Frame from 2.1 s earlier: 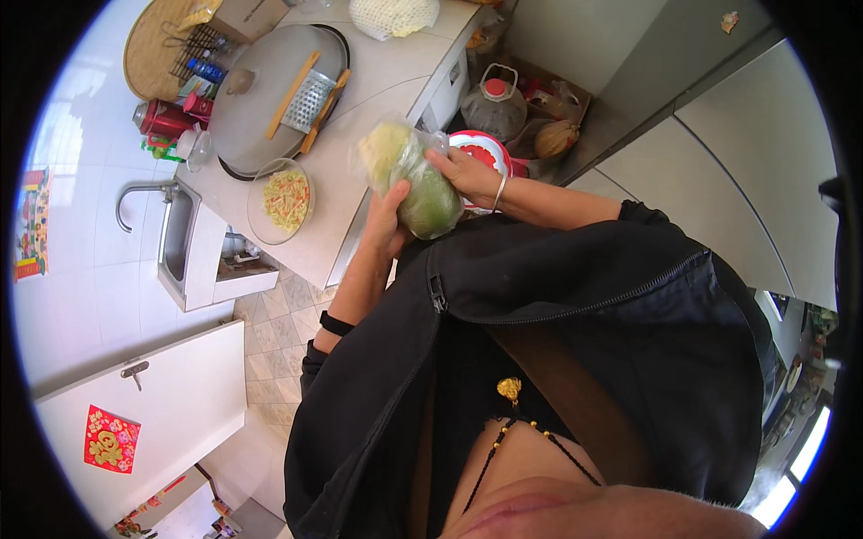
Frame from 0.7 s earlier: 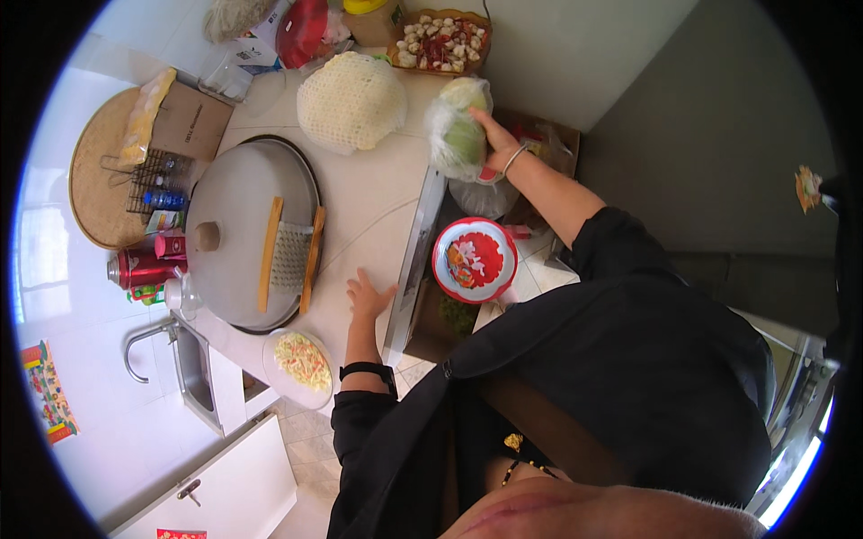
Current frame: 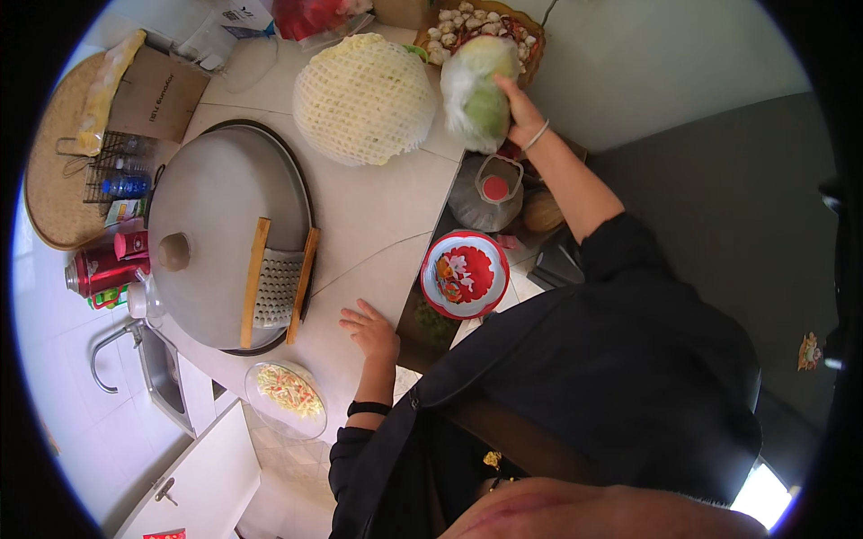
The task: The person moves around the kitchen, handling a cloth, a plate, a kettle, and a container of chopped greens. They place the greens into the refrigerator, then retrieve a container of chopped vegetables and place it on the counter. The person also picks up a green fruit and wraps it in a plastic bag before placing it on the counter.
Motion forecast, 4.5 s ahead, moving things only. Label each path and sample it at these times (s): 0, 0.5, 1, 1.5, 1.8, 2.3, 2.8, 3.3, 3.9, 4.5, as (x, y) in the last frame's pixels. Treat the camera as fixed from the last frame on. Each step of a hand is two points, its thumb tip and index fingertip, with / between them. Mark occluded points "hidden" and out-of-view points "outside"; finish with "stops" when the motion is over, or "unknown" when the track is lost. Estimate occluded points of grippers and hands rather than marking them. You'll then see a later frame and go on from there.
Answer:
green radish in clear plastic bag: (479, 92) (462, 122) stops
right hand: (496, 77)/(480, 80) (464, 105)/(455, 113) (451, 114)/(472, 102) (451, 107)/(463, 101) (451, 108)/(475, 102) (449, 122)/(483, 105) (445, 119)/(478, 104) (456, 116)/(483, 106) (471, 121)/(488, 113) (471, 120)/(500, 102)

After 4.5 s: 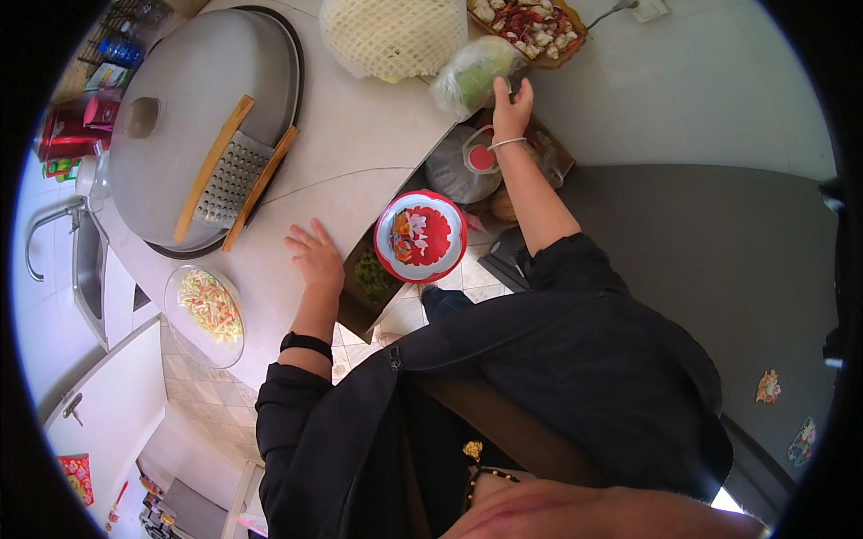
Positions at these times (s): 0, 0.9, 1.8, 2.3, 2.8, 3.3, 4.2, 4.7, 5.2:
green radish in clear plastic bag: (476, 75) (485, 75) (476, 69) (472, 67) (481, 56) stops
cauliflower in white foam net: (394, 27) (394, 27) (394, 27) (394, 27) (394, 27) (394, 27) (392, 19) (381, 10) (372, 11)
right hand: (494, 75)/(524, 74) (428, 68)/(459, 39) (472, 55)/(512, 58) (456, 72)/(490, 44) (474, 82)/(501, 50) (488, 76)/(502, 84) (436, 53)/(427, 58) (416, 38)/(396, 38) (387, 67)/(388, 67)

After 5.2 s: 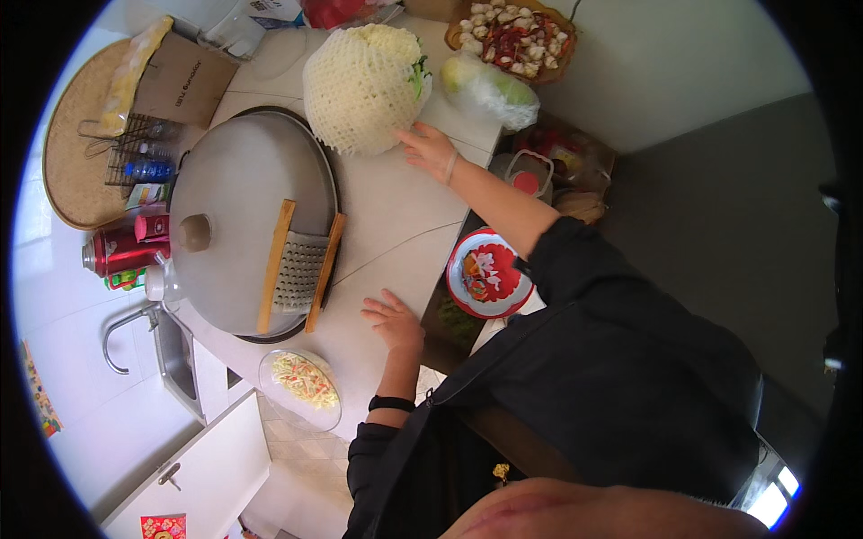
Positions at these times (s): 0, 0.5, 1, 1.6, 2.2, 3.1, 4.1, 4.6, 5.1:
green radish in clear plastic bag: (488, 92) (478, 83) (467, 77) (464, 79) hidden hidden (460, 78) (460, 79) (493, 134)
left hand: (407, 320)/(382, 292) (409, 322)/(381, 291) (404, 317)/(383, 290) (405, 305)/(385, 281) (406, 385)/(382, 367) (389, 415)/(358, 399) (415, 360)/(364, 335) (415, 361)/(365, 337) (415, 359)/(363, 329)
right hand: (404, 133)/(406, 131) (506, 97)/(509, 98) (512, 84)/(519, 79) (502, 229)/(500, 225) (487, 341)/(489, 342) (521, 342)/(525, 348) (452, 97)/(468, 50) (464, 96)/(453, 59) (488, 130)/(490, 111)

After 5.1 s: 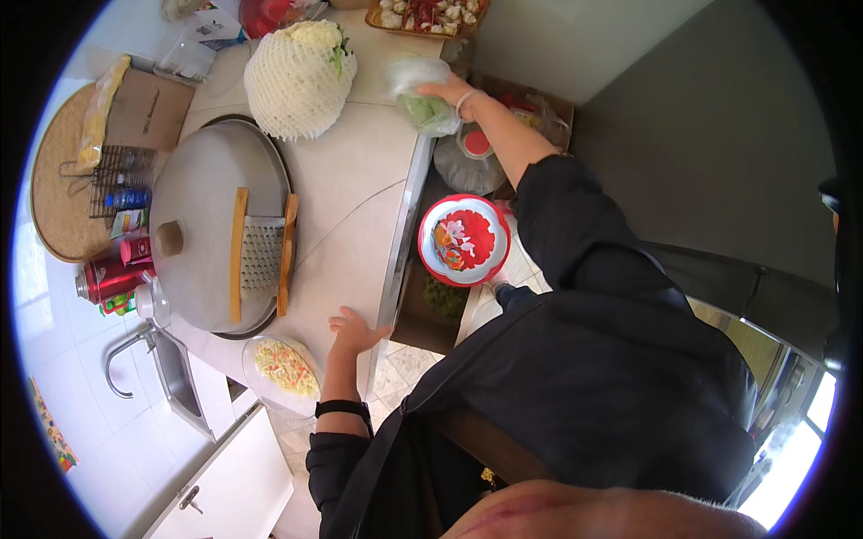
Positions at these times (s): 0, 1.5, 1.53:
green radish in clear plastic bag: (425, 94) (443, 276) (448, 267)
left hand: (391, 331)/(337, 310) (473, 323)/(428, 279) (477, 314)/(437, 266)
right hand: (417, 91)/(421, 76) (440, 271)/(425, 257) (446, 253)/(426, 246)

